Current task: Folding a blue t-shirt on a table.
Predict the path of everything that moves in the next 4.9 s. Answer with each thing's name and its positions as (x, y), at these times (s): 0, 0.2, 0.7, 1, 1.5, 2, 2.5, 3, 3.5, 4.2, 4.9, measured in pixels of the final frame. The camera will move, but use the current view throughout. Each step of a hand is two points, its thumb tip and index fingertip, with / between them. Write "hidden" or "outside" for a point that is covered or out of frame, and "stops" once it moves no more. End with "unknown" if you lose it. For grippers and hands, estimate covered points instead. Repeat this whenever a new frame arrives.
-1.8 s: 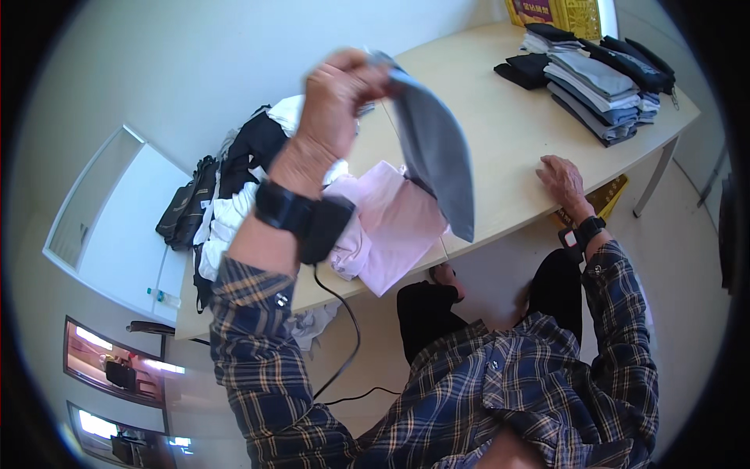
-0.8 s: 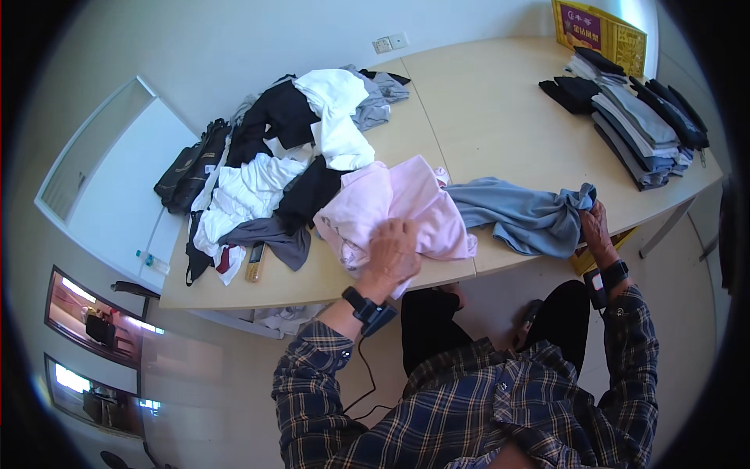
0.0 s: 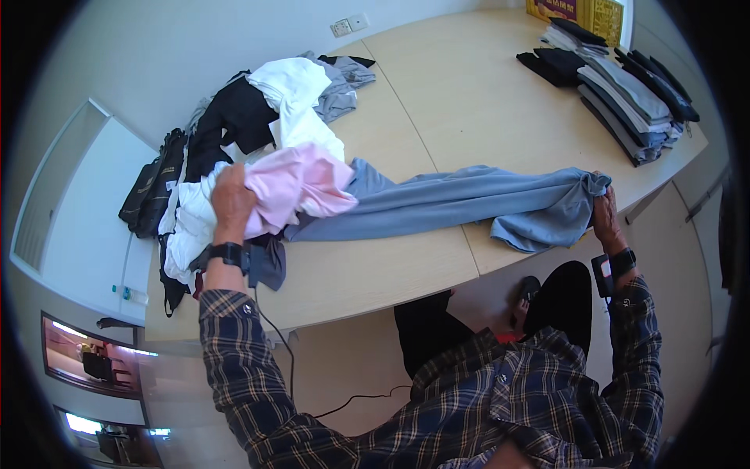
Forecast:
blue t-shirt: (457, 199) (460, 202) (459, 202) (471, 196) (504, 223) (635, 300) (604, 297) (569, 299) (528, 300) (527, 319) (562, 313)
pink garment: (293, 185) (238, 165) (248, 197) stops
left hand: (245, 182)/(246, 179) (197, 158)/(200, 153) (270, 221)/(264, 206) (416, 241)/(418, 213) (512, 284)/(519, 279) (575, 331)/(573, 325) (558, 300)/(556, 279) (550, 290)/(551, 281) (511, 276)/(517, 270) (542, 320)/(548, 320) (614, 330)/(610, 333)
right hand: (594, 181)/(587, 186) (597, 186)/(590, 185) (588, 181)/(586, 189) (579, 184)/(580, 192) (601, 241)/(595, 246) (688, 260)/(677, 258) (615, 260)/(604, 268) (573, 280)/(563, 279) (553, 303)/(554, 289) (543, 294)/(543, 281) (548, 290)/(546, 281)

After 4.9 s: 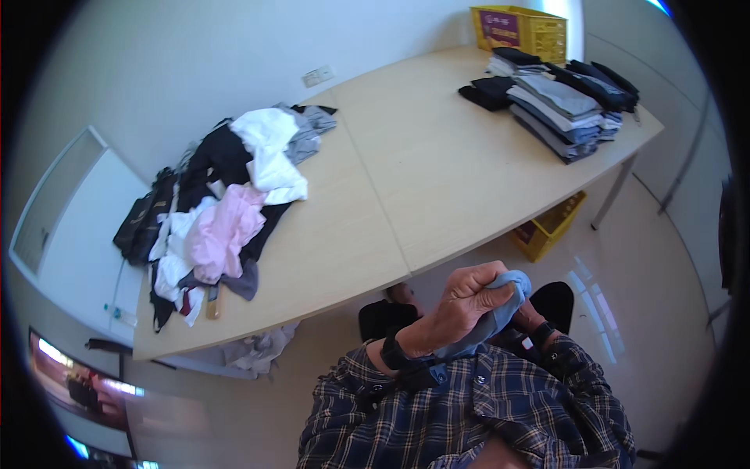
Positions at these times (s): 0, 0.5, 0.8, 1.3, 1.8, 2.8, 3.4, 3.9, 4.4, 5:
blue t-shirt: (498, 307) (594, 236) (458, 143) (378, 225) (401, 219) (401, 219) (411, 210) (402, 208) (386, 208) (386, 208)
white garment: (277, 176) (277, 176) (277, 176) (277, 176) (277, 176) (277, 176) (277, 176) (277, 176) (277, 156) (202, 177)
left hand: (510, 288)/(513, 294) (577, 213)/(573, 229) (367, 182)/(379, 184) (286, 273)/(287, 269) (281, 276)/(278, 270) (341, 220)/(329, 199) unknown
right hand: (497, 298)/(494, 291) (647, 187)/(654, 174) outside (340, 164)/(345, 147) (466, 184)/(471, 164) (471, 170)/(474, 151) (470, 155)/(472, 138) (460, 139)/(462, 125) stops

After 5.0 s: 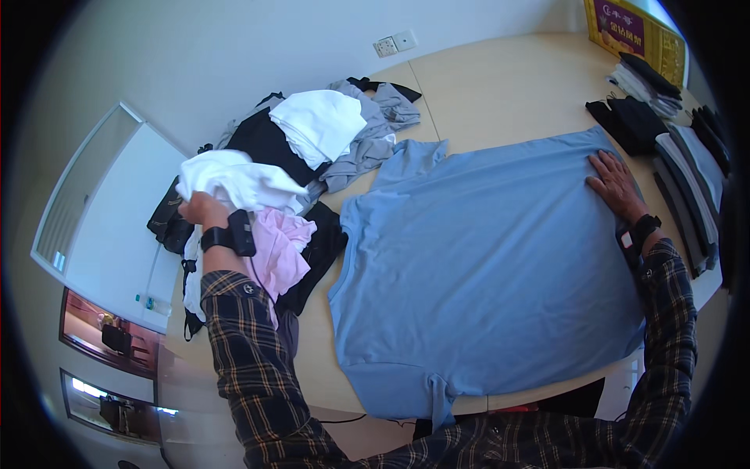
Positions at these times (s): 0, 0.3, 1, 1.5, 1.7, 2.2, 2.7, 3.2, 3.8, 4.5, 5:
blue t-shirt: (486, 267) (486, 267) (486, 267) (486, 267) (486, 267) (486, 267) (486, 267) (516, 264) (528, 273) (518, 281) (500, 292)
pink garment: (279, 249) (279, 249) (256, 261) (271, 235) (302, 243) (307, 250) (275, 255) stops
white garment: (240, 182) (218, 218) (220, 225) stops
black garment: (321, 246) (321, 246) (324, 233) (267, 166) (287, 165) (287, 173) stops
left hand: (209, 183)/(205, 193) (253, 221)/(237, 211) (305, 231)/(306, 224) (191, 180)/(186, 179) (243, 176)/(230, 171) (307, 219)/(293, 200) (314, 261)/(310, 244) (399, 303)/(380, 261) (382, 303)/(369, 268) (443, 364)/(428, 321) (397, 369)/(368, 329)

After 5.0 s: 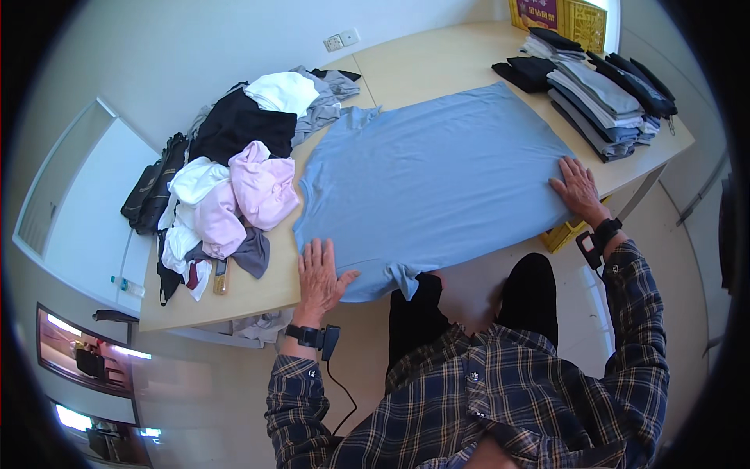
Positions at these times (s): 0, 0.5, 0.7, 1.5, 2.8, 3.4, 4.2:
left hand: (356, 272)/(326, 241) (340, 239)/(320, 216) (353, 209)/(334, 185) (342, 205)/(325, 182) (343, 176)/(330, 156) (341, 178)/(327, 157) unknown
right hand: (553, 183)/(562, 161) (517, 166)/(524, 150) (439, 185)/(438, 159) (512, 132)/(522, 116) (485, 106)/(496, 93) (471, 111)/(478, 96) (435, 141)/(434, 119)

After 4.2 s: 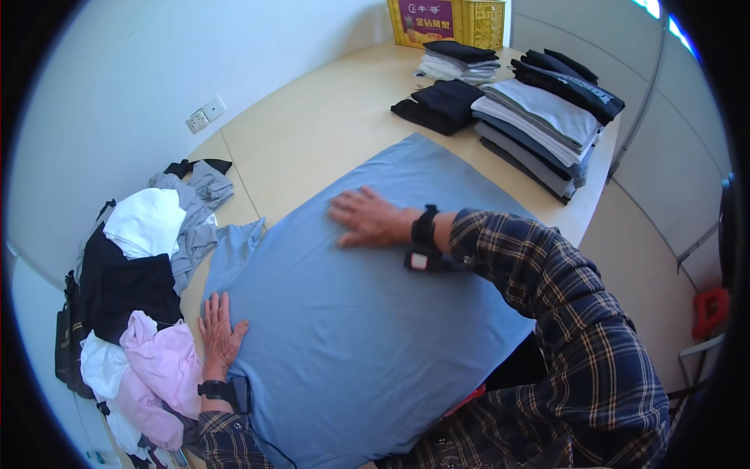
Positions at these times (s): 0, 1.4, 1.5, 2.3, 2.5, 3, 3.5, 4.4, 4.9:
blue t-shirt: (366, 303) (382, 306) (380, 306) (374, 314) (374, 314) (379, 319) (387, 314) (383, 311) (372, 321)
right hand: (345, 242)/(336, 208) (466, 196)/(466, 167) (465, 196)/(465, 167) (437, 226)/(439, 192) (373, 364)/(355, 322) (467, 299)/(463, 255) (482, 280)/(486, 237) (540, 244)/(534, 218) (540, 240)/(535, 216)

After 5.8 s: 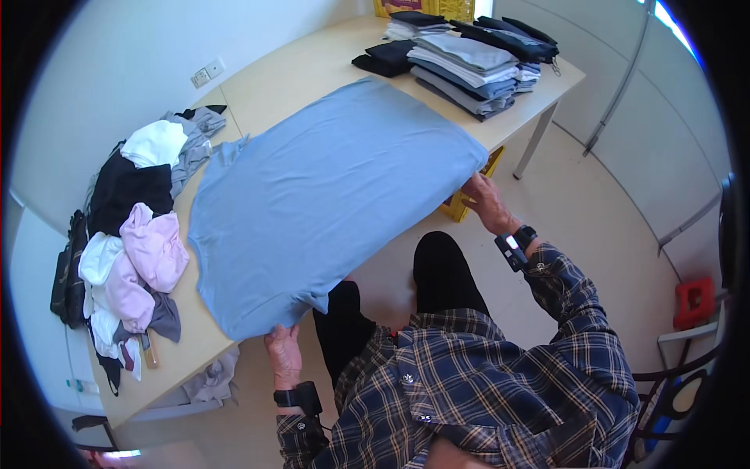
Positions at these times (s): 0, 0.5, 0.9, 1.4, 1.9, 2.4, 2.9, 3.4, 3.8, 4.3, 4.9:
blue t-shirt: (328, 199) (325, 197) (326, 203) (316, 204) (310, 187) (301, 190) (301, 188) (308, 184) (310, 190) (313, 181) (324, 181)
left hand: (283, 326)/(272, 309) (312, 332)/(294, 311) (313, 340)/(297, 319) (283, 349)/(272, 323) (210, 288)/(221, 276) (209, 301)/(201, 293) (227, 308)/(218, 315) (226, 309)/(216, 318) (221, 319)/(210, 328) (237, 303)/(219, 293) (290, 235)/(281, 205)
right hand: (479, 170)/(469, 173) (475, 165)/(466, 172) (478, 159)/(477, 166) (467, 132)/(469, 140) (430, 101)/(432, 110) (421, 117)/(420, 118) (420, 122)/(419, 120) (402, 145)/(407, 142) (406, 151)/(412, 149) (426, 128)/(429, 125) (424, 117)/(415, 109)

